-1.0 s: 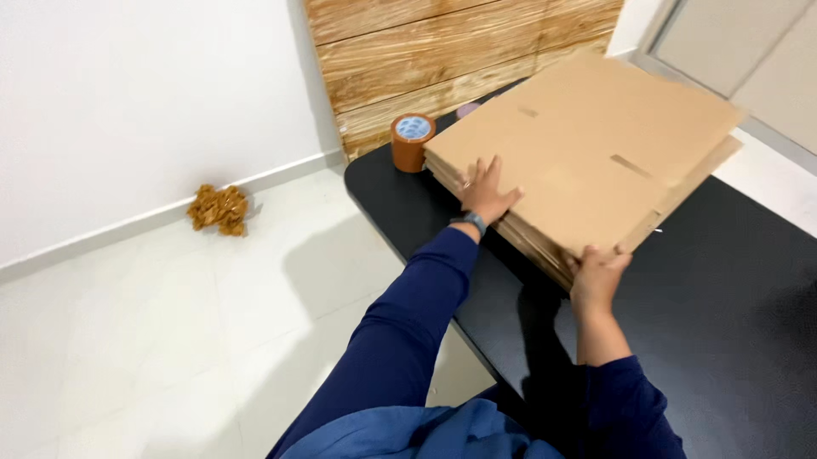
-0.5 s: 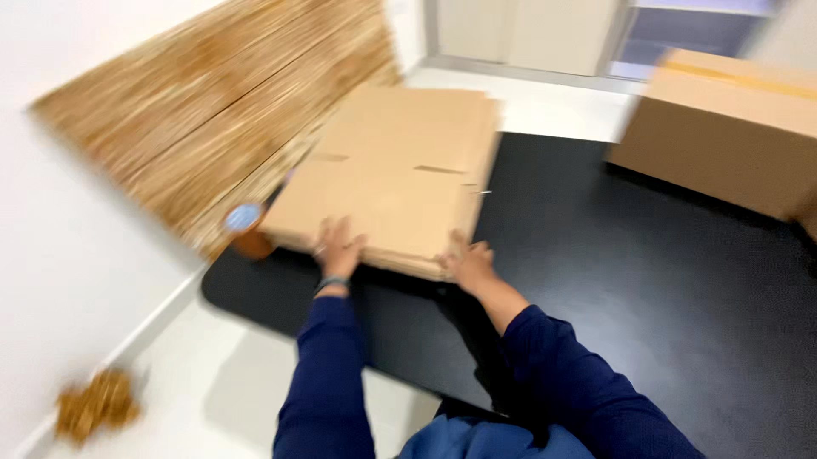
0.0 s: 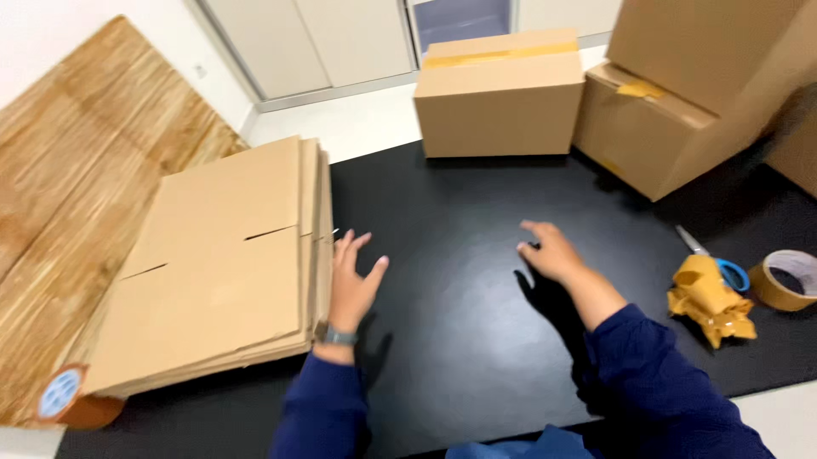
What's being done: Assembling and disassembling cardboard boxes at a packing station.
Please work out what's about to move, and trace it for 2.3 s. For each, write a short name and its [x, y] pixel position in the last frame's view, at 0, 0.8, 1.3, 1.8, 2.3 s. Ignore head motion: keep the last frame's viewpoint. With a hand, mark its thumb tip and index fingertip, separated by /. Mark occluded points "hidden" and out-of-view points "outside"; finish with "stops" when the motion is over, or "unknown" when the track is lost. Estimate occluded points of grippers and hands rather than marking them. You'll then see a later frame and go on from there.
cardboard box sealed with a yellow tape strip: [498, 97] [498, 95] [495, 116] [498, 184] [451, 259]
left hand: [381, 258]/[365, 233] [442, 168]/[413, 146] [439, 198]/[417, 178] [430, 292]/[404, 260] [398, 317]/[375, 287]
right hand: [520, 245]/[522, 224] [554, 174]/[577, 147] [566, 189]/[578, 169] [582, 265]/[592, 238] [525, 404]/[501, 387]

